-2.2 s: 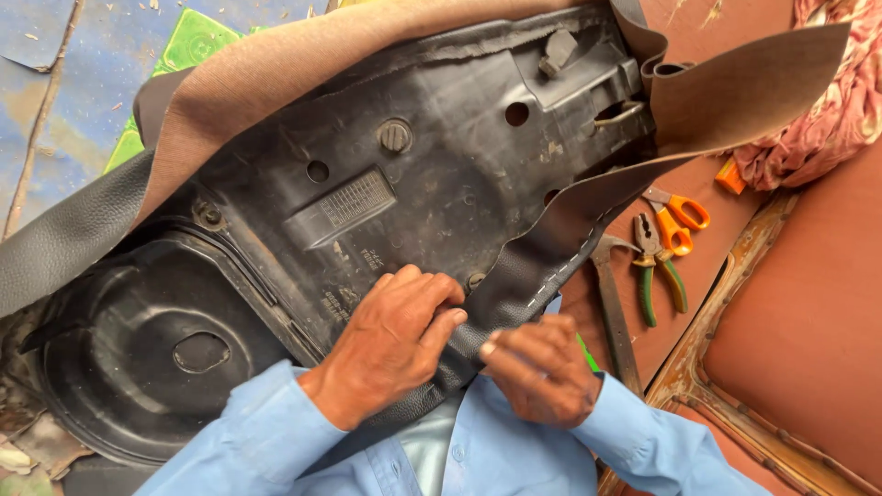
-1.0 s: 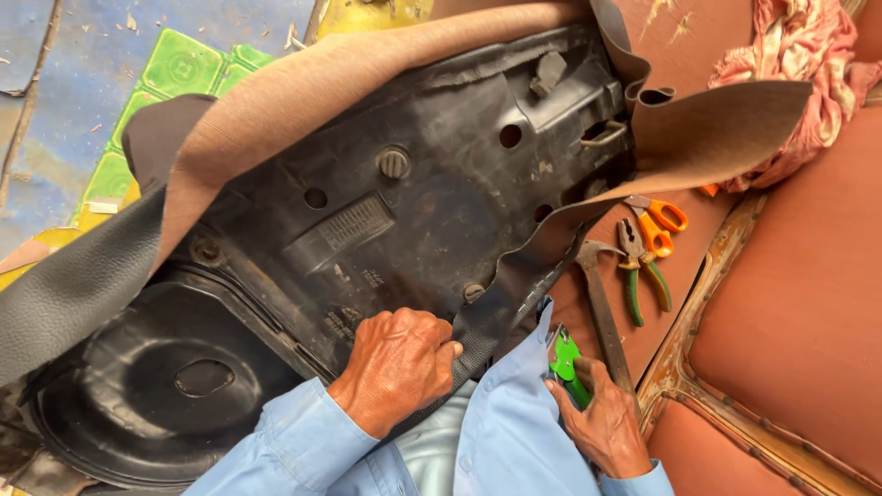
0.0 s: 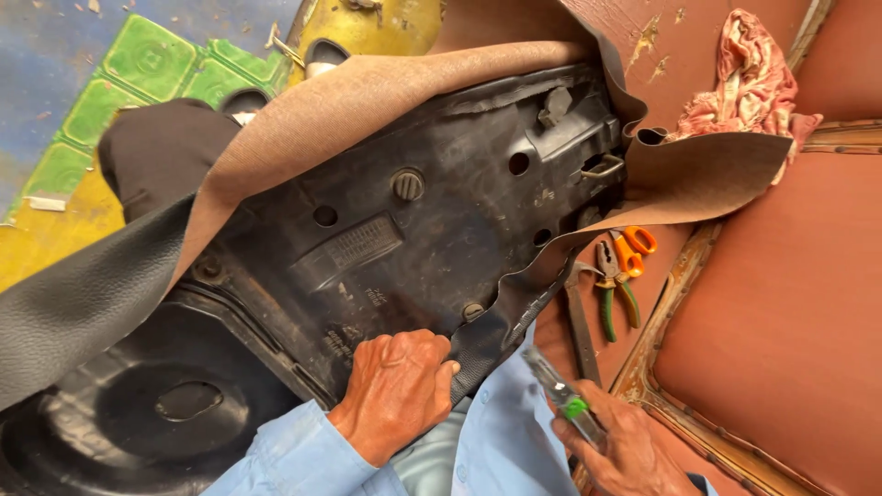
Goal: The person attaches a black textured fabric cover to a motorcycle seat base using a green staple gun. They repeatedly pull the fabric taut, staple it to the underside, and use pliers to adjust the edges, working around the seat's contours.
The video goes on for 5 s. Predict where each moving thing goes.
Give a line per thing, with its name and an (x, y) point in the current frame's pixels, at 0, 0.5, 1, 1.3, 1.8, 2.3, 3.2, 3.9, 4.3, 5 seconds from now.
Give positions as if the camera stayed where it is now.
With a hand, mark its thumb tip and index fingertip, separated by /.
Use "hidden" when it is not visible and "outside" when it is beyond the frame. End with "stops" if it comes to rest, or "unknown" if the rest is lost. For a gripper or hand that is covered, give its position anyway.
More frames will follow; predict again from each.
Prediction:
black motorcycle seat with leatherette cover: (375, 265) (373, 265) (379, 266) (383, 269) (397, 273) (406, 274) (385, 253) (362, 248) stops
green staple gun: (568, 401) (545, 376) (540, 359) (534, 351) (527, 346) (522, 340) (568, 394) (576, 394) stops
green-handled pliers: (613, 284) (613, 284) (613, 284) (613, 284) (613, 284) (613, 284) (613, 284) (613, 284) (613, 284) (568, 385)
left hand: (451, 366)/(434, 365) (444, 368)/(493, 325) (446, 377)/(485, 320) (439, 372)/(481, 316) (444, 380)/(476, 323) (446, 379)/(478, 324) (445, 368)/(490, 326) (429, 362)/(484, 325) stops
right hand: (565, 427)/(558, 396) (536, 408)/(547, 399) (531, 394)/(545, 389) (532, 390)/(547, 383) (538, 389)/(541, 372) (542, 393)/(545, 378) (555, 412)/(572, 401) (571, 329)/(590, 319) (587, 314)/(630, 287) (577, 417)/(557, 406)

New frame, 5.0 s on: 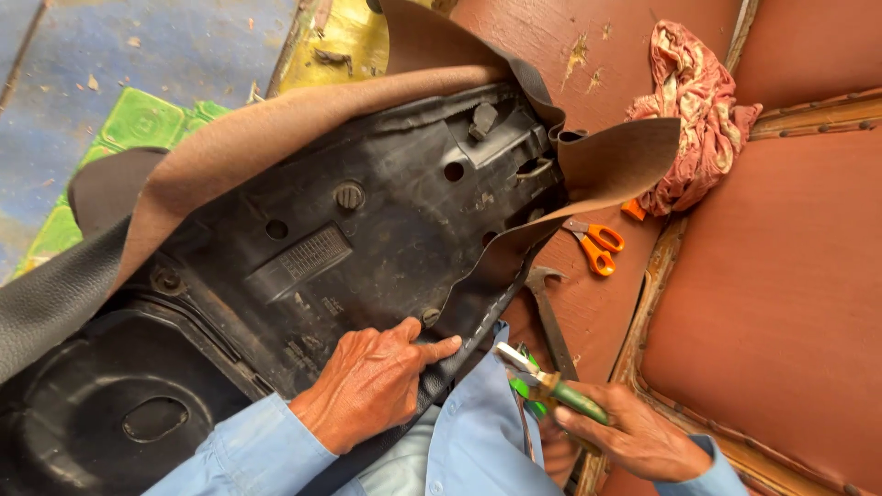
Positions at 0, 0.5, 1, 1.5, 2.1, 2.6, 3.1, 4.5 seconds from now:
black motorcycle seat with leatherette cover: (328, 273) (330, 272) (320, 273) (322, 271) (310, 270) (311, 268) (329, 272) (334, 272)
green-handled pliers: (549, 386) (607, 307) (578, 316) (571, 323) (571, 314) (545, 375) (523, 371) (521, 372)
left hand: (404, 374)/(454, 340) (403, 378)/(454, 342) (402, 380)/(451, 340) (456, 364)/(451, 364) (462, 361)/(453, 356) (455, 361)/(456, 337) (459, 368)/(460, 333) (458, 363)/(460, 327)
right hand: (559, 417)/(543, 409) (604, 327)/(610, 316) (573, 325)/(593, 302) (603, 321)/(603, 316) (567, 331)/(586, 322) (541, 400)/(532, 413) (525, 398)/(553, 417) (539, 373)/(540, 406)

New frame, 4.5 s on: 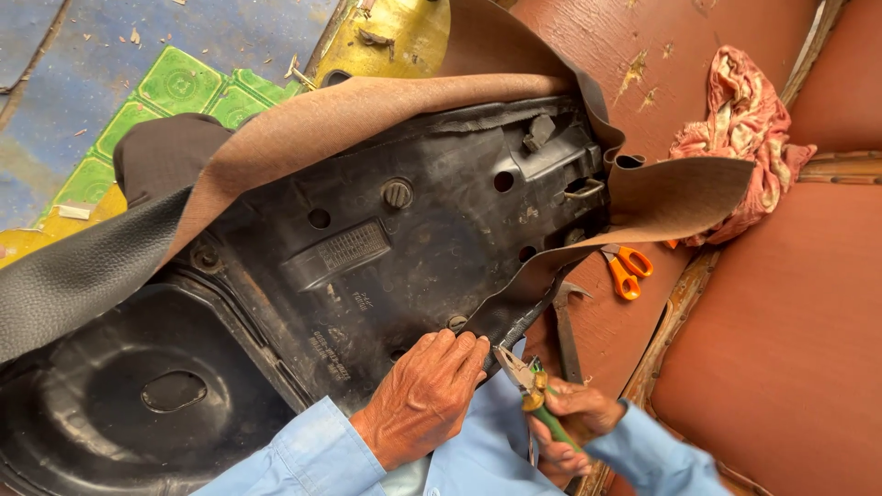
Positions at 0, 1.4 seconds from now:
green-handled pliers: (535, 394) (609, 328)
left hand: (477, 377)/(484, 341) (460, 371)/(446, 346)
right hand: (552, 398)/(549, 431) (502, 377)/(499, 360)

